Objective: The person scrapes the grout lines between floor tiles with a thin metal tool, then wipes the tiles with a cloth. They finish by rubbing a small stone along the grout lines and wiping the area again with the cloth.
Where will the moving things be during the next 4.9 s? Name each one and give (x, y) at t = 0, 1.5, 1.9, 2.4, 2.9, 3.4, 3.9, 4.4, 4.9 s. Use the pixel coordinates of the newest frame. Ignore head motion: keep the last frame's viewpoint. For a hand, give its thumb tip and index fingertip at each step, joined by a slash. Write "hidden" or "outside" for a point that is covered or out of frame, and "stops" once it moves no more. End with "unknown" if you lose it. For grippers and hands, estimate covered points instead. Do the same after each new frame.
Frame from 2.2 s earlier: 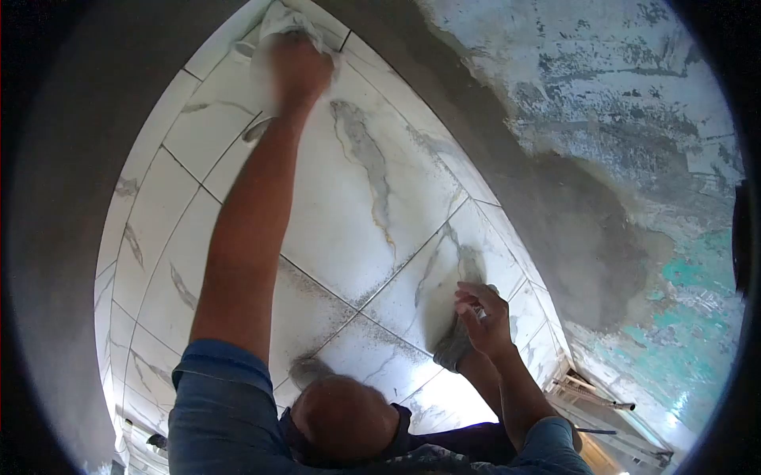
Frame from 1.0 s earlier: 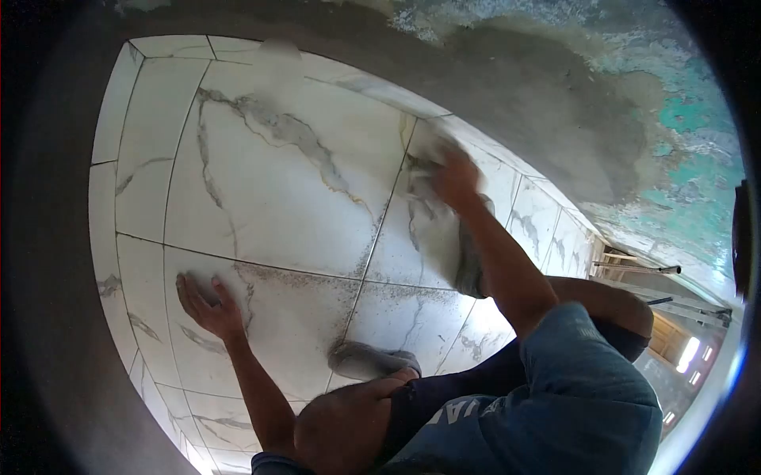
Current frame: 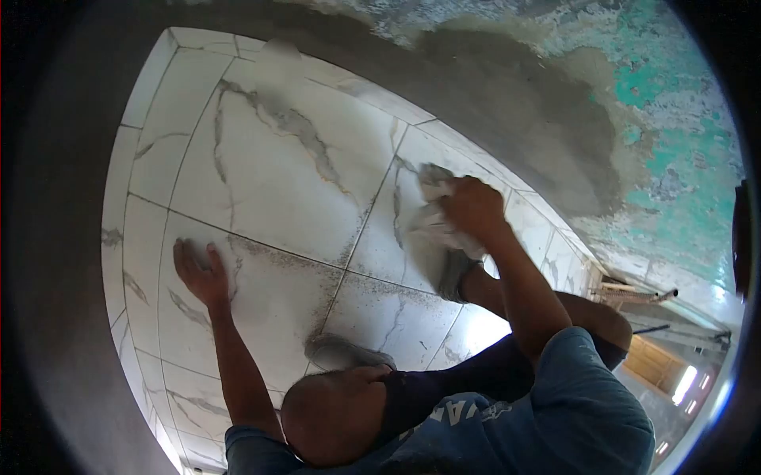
dirty white cloth: (438, 220) (292, 118) (315, 127) (294, 106) (343, 107) (386, 114) (408, 162) (413, 182) (239, 177)
left hand: (208, 246)/(185, 240) (320, 71)/(300, 65) (350, 87)/(335, 78) (324, 72)/(306, 72) (301, 67)/(287, 74) (369, 100)/(359, 101) (431, 126)/(418, 123) (444, 140)/(437, 139) (237, 107)/(233, 109)

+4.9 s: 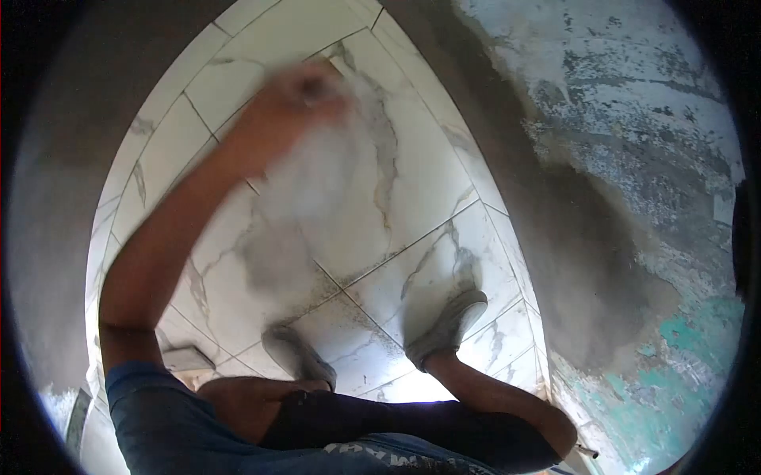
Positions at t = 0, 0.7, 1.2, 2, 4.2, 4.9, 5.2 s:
dirty white cloth: (306, 184) (419, 191) (272, 63) (212, 99) (159, 306) stops
small gray rubbing stone: hidden hidden hidden hidden (195, 400) (238, 127) (249, 117)
left hand: (348, 107)/(341, 103) (396, 201)/(416, 161) (334, 65)/(345, 41) (250, 114)/(247, 104) (197, 400)/(189, 389) (241, 120)/(250, 102) (246, 105)/(259, 94)

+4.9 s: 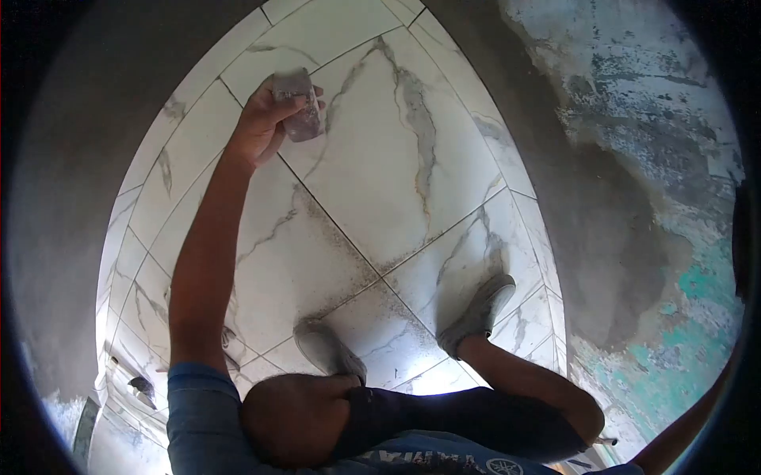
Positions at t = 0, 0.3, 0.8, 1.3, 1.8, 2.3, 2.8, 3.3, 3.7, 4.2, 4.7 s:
small gray rubbing stone: (297, 104) (305, 97) (308, 59) (340, 49) (371, 37) (375, 37) (378, 34) (392, 31) (309, 75) (315, 64) (220, 110)
left hand: (305, 95)/(307, 82) (307, 83)/(313, 77) (318, 63)/(308, 62) (346, 51)/(340, 44) (363, 42)/(362, 36) (367, 42)/(367, 35) (377, 39)/(381, 32) (385, 38)/(386, 25) (302, 84)/(305, 70) (307, 71)/(308, 61) (226, 109)/(216, 106)

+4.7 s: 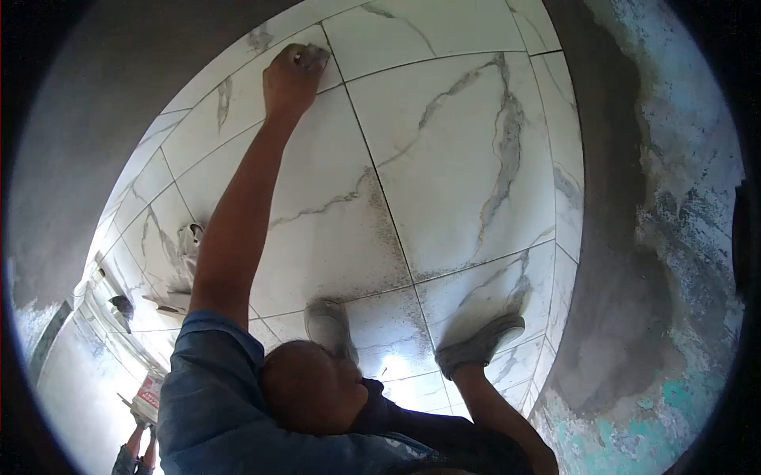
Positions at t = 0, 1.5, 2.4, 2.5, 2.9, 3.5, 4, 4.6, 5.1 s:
small gray rubbing stone: (313, 58) (308, 95) (314, 34) (328, 51) (325, 55) (367, 131) (353, 57) (339, 42) (331, 38)
left hand: (321, 60)/(308, 52) (308, 100)/(311, 89) (323, 38)/(312, 44) (335, 52)/(323, 55) (336, 53)/(321, 61) (380, 134)/(350, 120) (234, 136)/(208, 125) (233, 132)/(208, 121) unknown
right hand: (494, 332)/(483, 308) (455, 331)/(481, 314) (446, 342)/(477, 319) (433, 347)/(464, 322) (427, 352)/(460, 326) (438, 191)/(446, 152) (342, 57)/(362, 52) (327, 45)/(342, 43) (322, 48)/(335, 45)

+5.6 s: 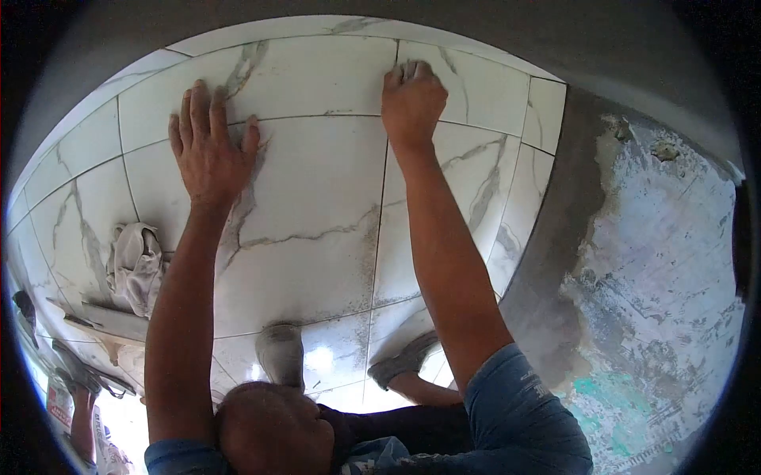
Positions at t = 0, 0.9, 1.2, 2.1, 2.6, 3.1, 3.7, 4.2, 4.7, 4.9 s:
small gray rubbing stone: (410, 71) (417, 51) (413, 55) (422, 52) (423, 47) (405, 131) (405, 252) (385, 309) (389, 345) (355, 353)
right hand: (395, 73)/(406, 76) (399, 49)/(407, 57) (395, 57)/(410, 56) (402, 44)/(412, 52) (393, 54)/(408, 55) (388, 130)/(400, 128) (389, 250)/(399, 250) (373, 310)/(380, 303) (375, 328)/(379, 324) (345, 329)/(345, 317)

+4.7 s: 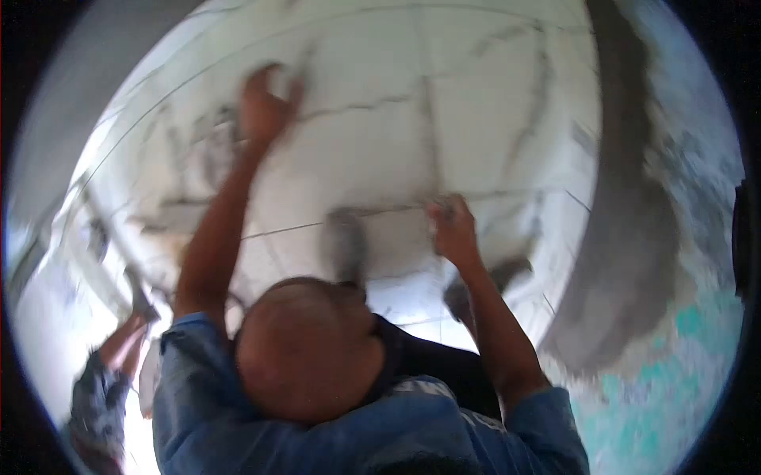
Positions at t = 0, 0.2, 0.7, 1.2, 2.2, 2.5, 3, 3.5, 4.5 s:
dirty white cloth: (221, 145) (221, 145) (221, 145) (227, 106) (461, 70) (436, 8) (486, 313) (528, 134) (502, 46)
small gray rubbing stone: (445, 214) (402, 213) (255, 264) (258, 279) hidden hidden hidden hidden hidden
left hand: (300, 83)/(282, 68) (341, 202)/(325, 173) (260, 260)/(253, 250) (213, 109)/(201, 78) (502, 56)/(506, 26) (436, 63)/(450, 33) (510, 313)/(514, 303) (452, 31)/(447, 6) (448, 26)/outside
right hand: (433, 200)/(441, 205) (396, 193)/(403, 194) (333, 228)/(343, 193) (405, 205)/(424, 172) (610, 306)/(604, 291) (535, 256)/(540, 251) (542, 336)/(554, 337) (507, 145)/(556, 133) outside

